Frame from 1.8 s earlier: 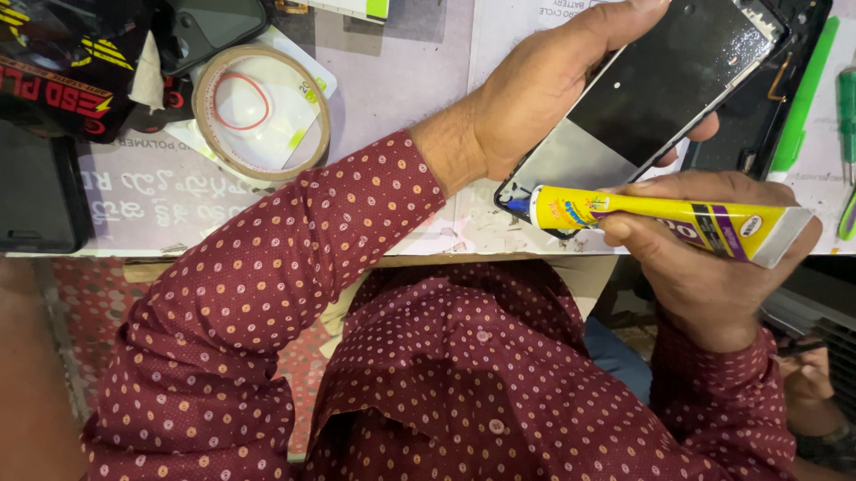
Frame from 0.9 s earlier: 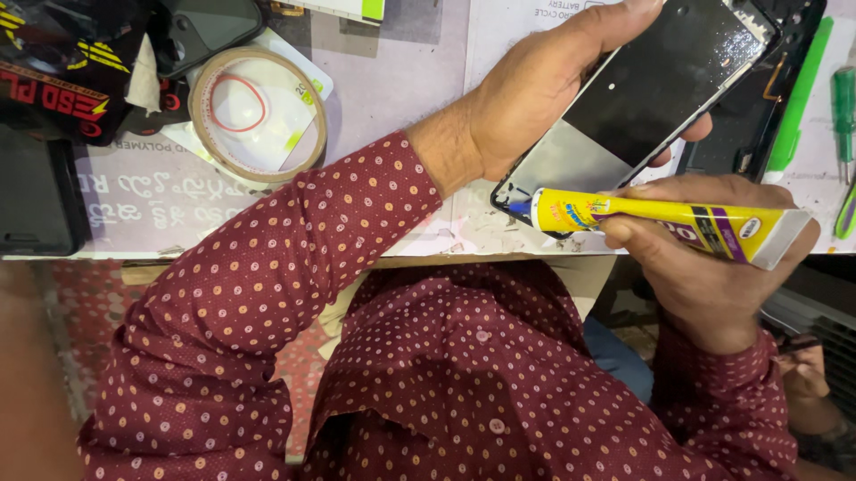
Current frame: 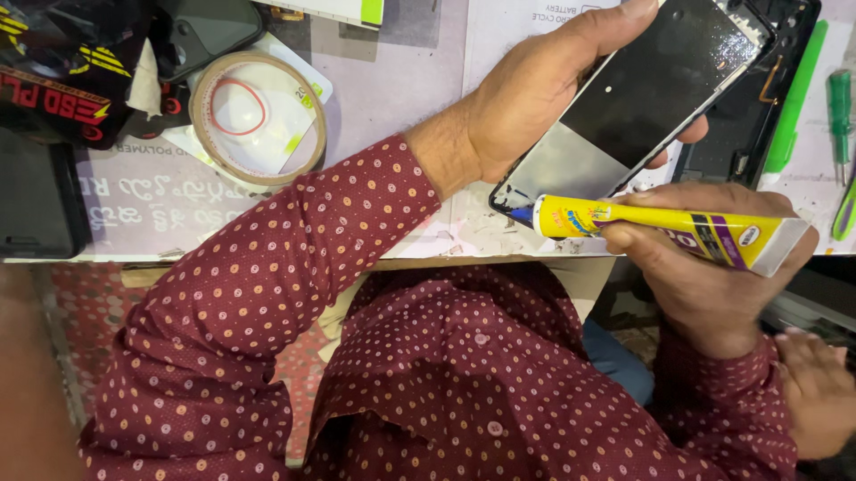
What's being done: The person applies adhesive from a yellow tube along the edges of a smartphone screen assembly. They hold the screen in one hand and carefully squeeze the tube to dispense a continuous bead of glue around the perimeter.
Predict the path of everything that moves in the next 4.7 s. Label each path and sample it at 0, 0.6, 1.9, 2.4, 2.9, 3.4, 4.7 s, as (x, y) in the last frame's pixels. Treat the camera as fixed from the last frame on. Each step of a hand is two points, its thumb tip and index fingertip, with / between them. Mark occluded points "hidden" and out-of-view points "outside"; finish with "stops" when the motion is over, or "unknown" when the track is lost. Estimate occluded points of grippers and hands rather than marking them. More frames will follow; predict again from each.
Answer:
yellow glue tube: (669, 228) (675, 235) (661, 214) (666, 207) (668, 206) (670, 206) (666, 216)
right hand: (615, 220)/(645, 198) (618, 223)/(647, 206) (606, 206)/(635, 182) (610, 199)/(645, 179) (609, 195)/(646, 184) (614, 197)/(651, 178) (611, 200)/(645, 183)

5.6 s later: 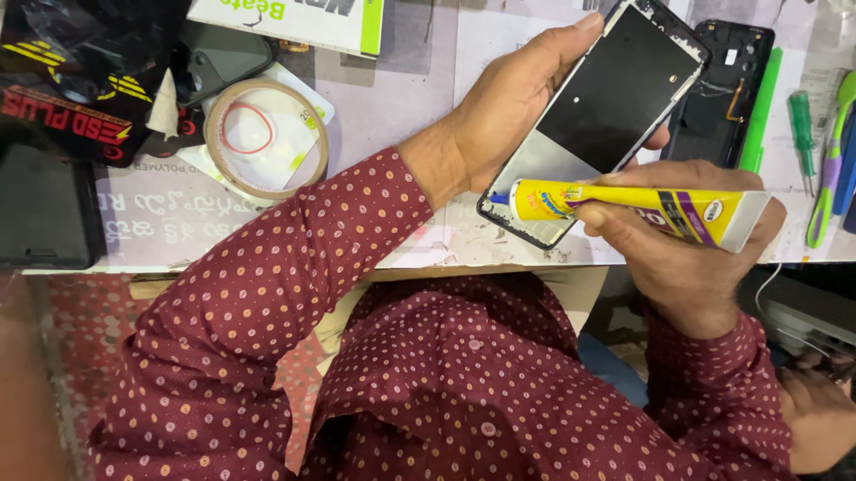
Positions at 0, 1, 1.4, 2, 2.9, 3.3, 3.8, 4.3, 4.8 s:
yellow glue tube: (637, 208) (646, 192) (644, 182) (636, 191) (647, 179) (654, 171) (657, 165) stops
left hand: (589, 21)/(665, 74) (586, 22)/(642, 60) (578, 26)/(632, 65) (582, 24)/(635, 65) (581, 25)/(633, 64) (582, 24)/(631, 63) stops
right hand: (588, 195)/(615, 177) (594, 184)/(627, 164) (596, 179)/(625, 154) (585, 186)/(612, 171) (596, 177)/(622, 157) (598, 169)/(628, 144) (605, 163)/(635, 139) stops

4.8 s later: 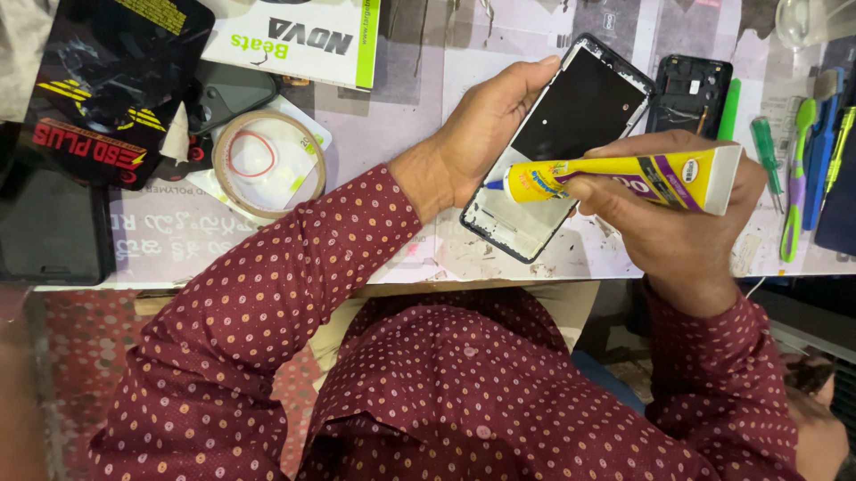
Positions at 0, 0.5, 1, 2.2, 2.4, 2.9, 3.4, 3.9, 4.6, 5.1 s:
yellow glue tube: (621, 179) (626, 173) (628, 169) (629, 166) (630, 164) (632, 159) (634, 154) stops
right hand: (575, 178)/(599, 161) (581, 171)/(605, 155) (583, 166)/(605, 151) (585, 165)/(608, 149) (586, 161)/(609, 148) (586, 157)/(611, 140) (589, 151)/(612, 135) (593, 146)/(617, 123) stops

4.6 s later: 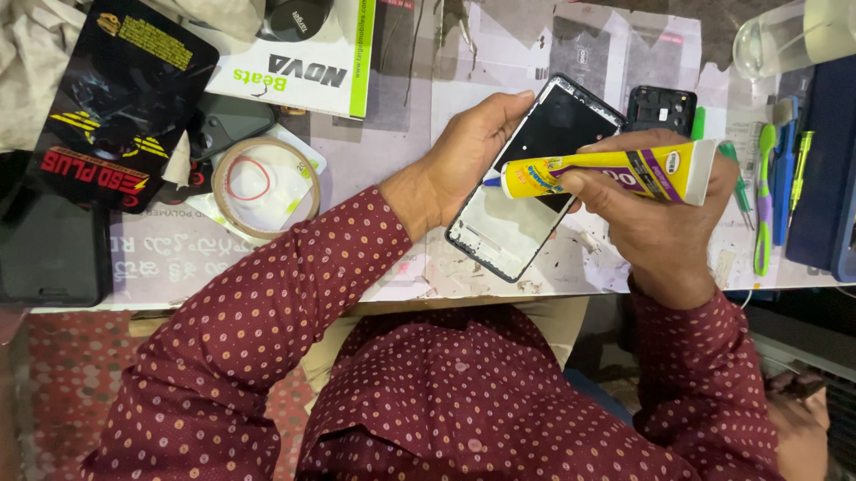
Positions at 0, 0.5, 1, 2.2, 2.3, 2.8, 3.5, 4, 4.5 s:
left hand: (526, 95)/(571, 123) (527, 95)/(576, 130) (527, 96)/(581, 129) (525, 104)/(582, 136) stops

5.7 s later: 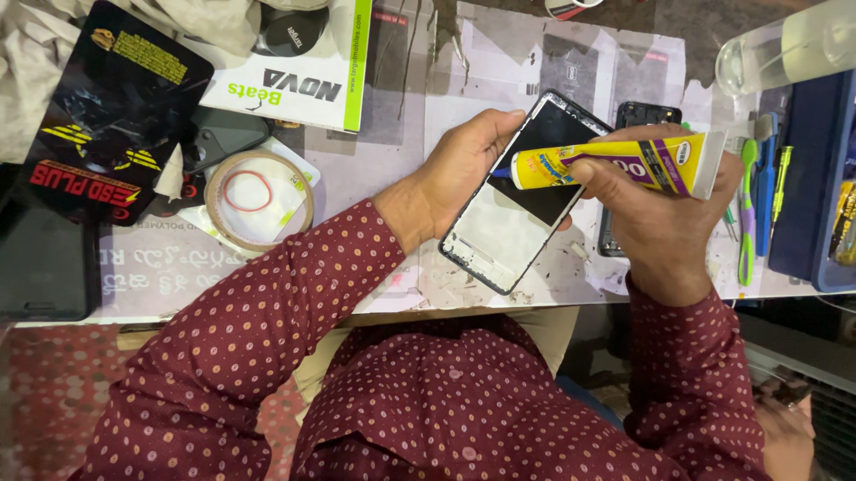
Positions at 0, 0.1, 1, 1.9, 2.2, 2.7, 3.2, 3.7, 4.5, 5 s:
yellow glue tube: (615, 166) (616, 165) (620, 158) (619, 158) (621, 156) (626, 153) (628, 150) (634, 146) stops
right hand: (577, 160)/(604, 147) (579, 158)/(607, 148) (579, 153)/(603, 146) (580, 153)/(604, 146) (581, 150)/(606, 143) (586, 149)/(607, 145) (586, 145)/(613, 143) (588, 141)/(616, 141) (589, 139)/(615, 140) (590, 132)/(619, 132)

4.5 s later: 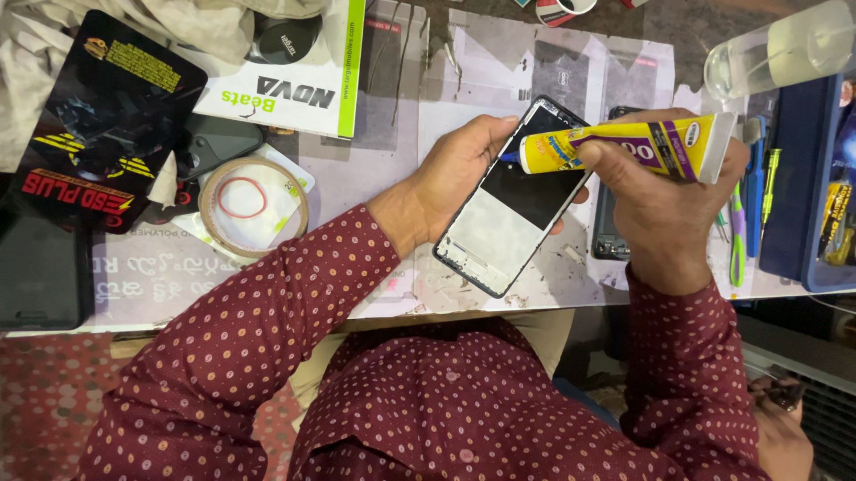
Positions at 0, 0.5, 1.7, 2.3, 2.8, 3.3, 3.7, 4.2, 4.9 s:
yellow glue tube: (625, 150) (627, 146) (634, 141) (636, 136) (636, 137) (628, 144) (633, 138) (640, 134) (638, 133)
right hand: (581, 143)/(606, 143) (582, 136)/(609, 136) (589, 126)/(615, 128) (592, 131)/(623, 133) (592, 128)/(621, 131) (586, 137)/(609, 138) (593, 135)/(617, 134) (599, 128)/(639, 122) (597, 127)/(627, 124)

